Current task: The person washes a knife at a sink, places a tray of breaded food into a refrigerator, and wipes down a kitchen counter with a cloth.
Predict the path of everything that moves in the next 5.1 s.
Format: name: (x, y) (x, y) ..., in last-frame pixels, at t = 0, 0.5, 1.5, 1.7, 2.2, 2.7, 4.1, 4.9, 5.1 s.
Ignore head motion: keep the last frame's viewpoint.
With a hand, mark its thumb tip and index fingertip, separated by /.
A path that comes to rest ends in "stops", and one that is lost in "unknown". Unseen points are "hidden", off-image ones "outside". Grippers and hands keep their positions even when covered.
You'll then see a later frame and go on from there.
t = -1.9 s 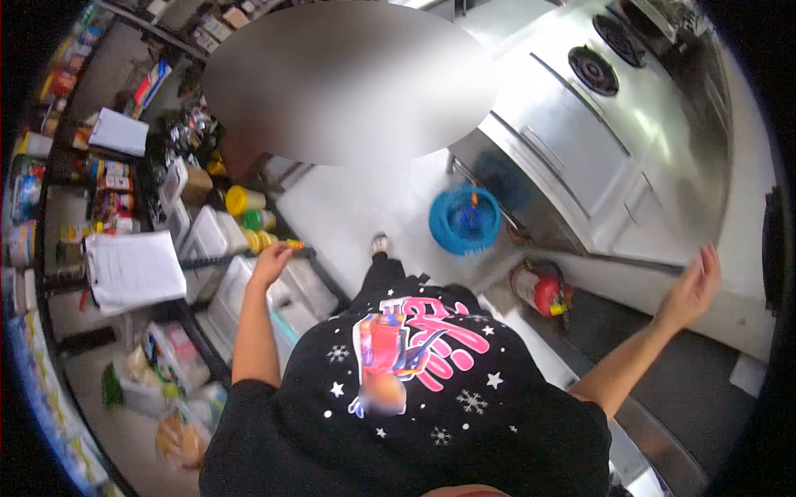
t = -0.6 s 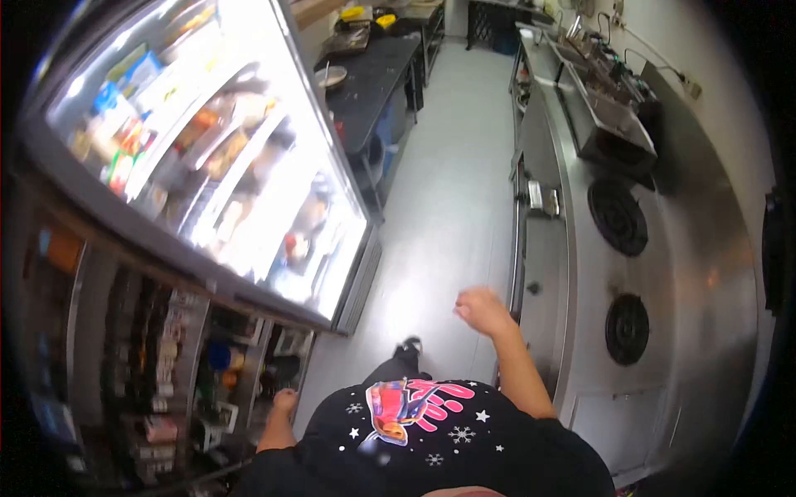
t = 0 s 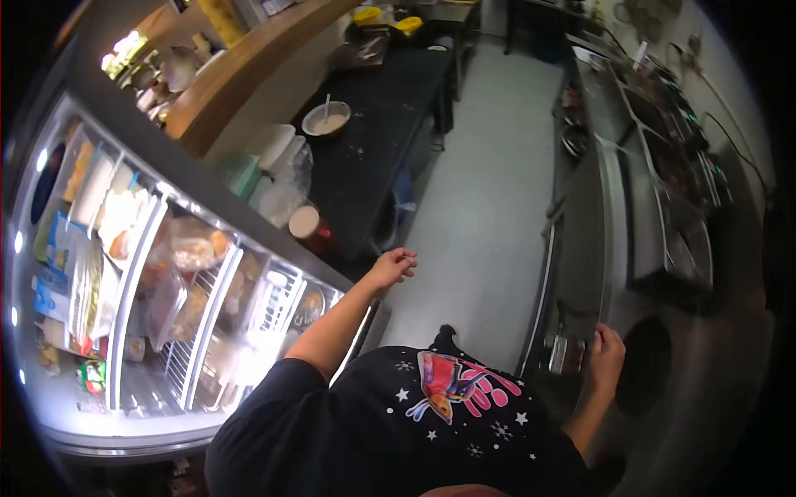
metal bowl of batter with spoon: (327, 119) (327, 119) (330, 108) (330, 100) (328, 79) stops
left hand: (411, 258)/(412, 253) (339, 144)/(341, 146) (333, 130)/(331, 129) (331, 120)/(329, 120) (331, 96)/(328, 98) (335, 98)/(335, 103) outside outside (476, 8)/(473, 8)
right hand: (600, 334)/(601, 327) (534, 132)/(531, 128) (483, 49)/(480, 49) (470, 49)/(468, 50) (476, 46)/(474, 46) (506, 45)/(504, 44) (540, 20)/(539, 21) outside outside

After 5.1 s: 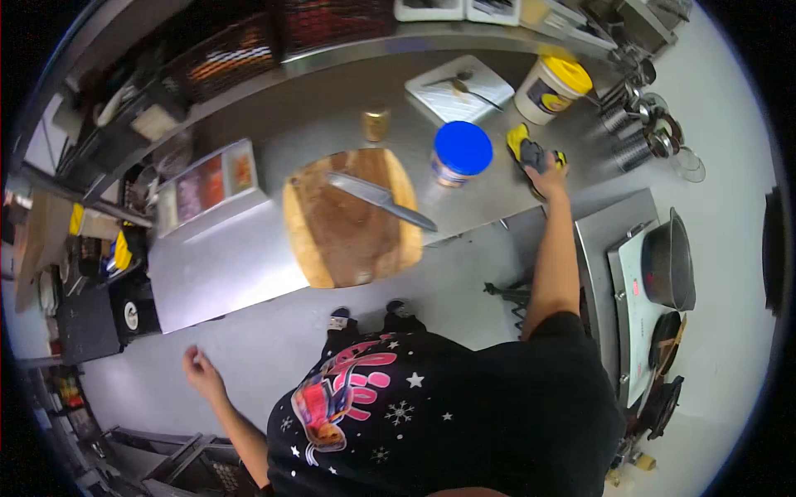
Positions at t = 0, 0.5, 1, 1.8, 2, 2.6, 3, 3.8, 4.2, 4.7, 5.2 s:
gray and yellow cloth: (530, 152) (517, 160) (151, 394) (80, 357) (85, 317) (79, 310) (75, 290) (70, 307) (62, 323) (63, 365) (64, 346)
folded gray and yellow cloth: hidden hidden hidden (130, 447) (137, 456) (87, 419) (96, 409) (107, 352) (109, 377) (107, 400) (108, 433)
black lined trash bin: hidden hidden (110, 456) hidden hidden hidden hidden hidden (93, 364) (97, 372) (97, 372)
left hand: (199, 348)/(193, 342) (219, 431)/(213, 428) (188, 467)/(176, 455) (125, 445)/(123, 441) (130, 456)/(131, 455) (83, 417)/(83, 416) (90, 404)/(95, 406) (98, 346)/(101, 344) (103, 372)/(106, 374) (103, 396)/(105, 398) (104, 427)/(106, 429)
right hand: (526, 170)/(551, 155) (534, 161)/(543, 155) (159, 390)/(147, 376) (83, 356)/(79, 346) (91, 328)/(86, 308) (80, 314)/(80, 299) (76, 293)/(74, 282) (70, 309)/(67, 301) (64, 325)/(60, 320) (70, 369)/(66, 367) (64, 343)/(64, 337)

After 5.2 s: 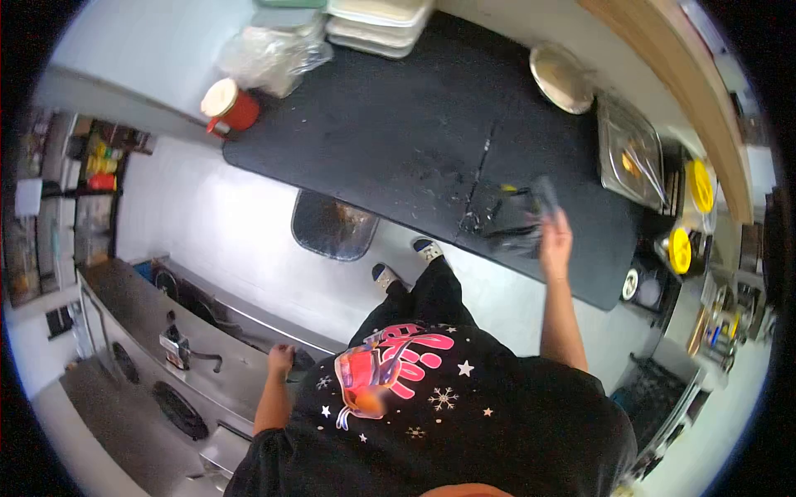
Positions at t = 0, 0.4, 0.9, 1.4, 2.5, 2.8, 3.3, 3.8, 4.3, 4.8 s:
gray and yellow cloth: (522, 217) (526, 214) (336, 163) (525, 164) (337, 75) (303, 118) (280, 124) (332, 195) (416, 114) (313, 228)
folded gray and yellow cloth: (300, 362) (289, 359) (296, 379) (292, 354) (332, 345) (347, 369) (341, 370) (334, 370) (318, 351) (315, 340)
left hand: (293, 345)/(288, 347) (280, 342)/(277, 343) (286, 365)/(282, 364) (281, 340)/(276, 340) (316, 334)/(313, 335) (332, 356)/(329, 357) (326, 357)/(321, 357) (321, 355)/(317, 355) (309, 334)/(304, 332) (307, 323)/(301, 321)
right hand: (538, 218)/(538, 205) (516, 228)/(536, 213) (345, 190)/(343, 168) (536, 177)/(542, 160) (329, 84)/(319, 68) (308, 129)/(290, 122) (280, 112)/(270, 101) (351, 169)/(328, 171) (421, 135)/(407, 120) (310, 233)/(301, 233)

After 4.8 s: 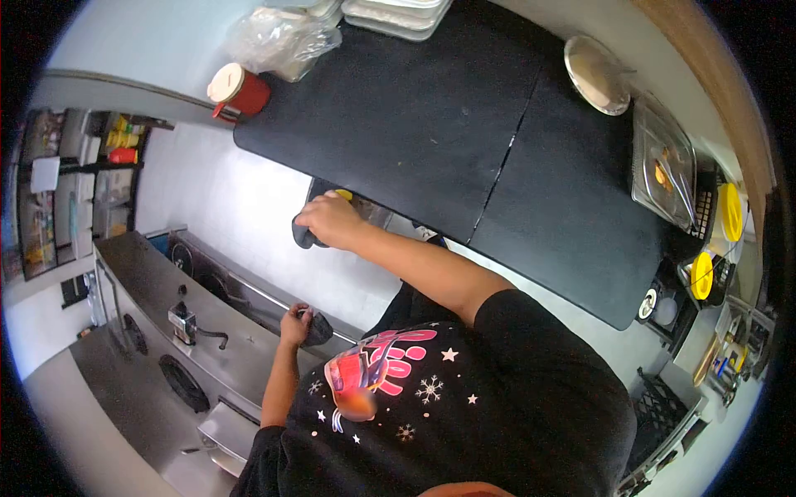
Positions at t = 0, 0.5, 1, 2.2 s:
gray and yellow cloth: (317, 220) (303, 212) (535, 226) (527, 39)
folded gray and yellow cloth: (317, 329) (329, 362) (321, 344) (359, 213)
left hand: (311, 312)/(305, 308) (317, 350)/(315, 350) (312, 326)/(308, 324) (355, 187)/(327, 177)
right hand: (313, 226)/(304, 225) (302, 216)/(294, 220) (564, 188)/(574, 174) (524, 37)/(544, 37)

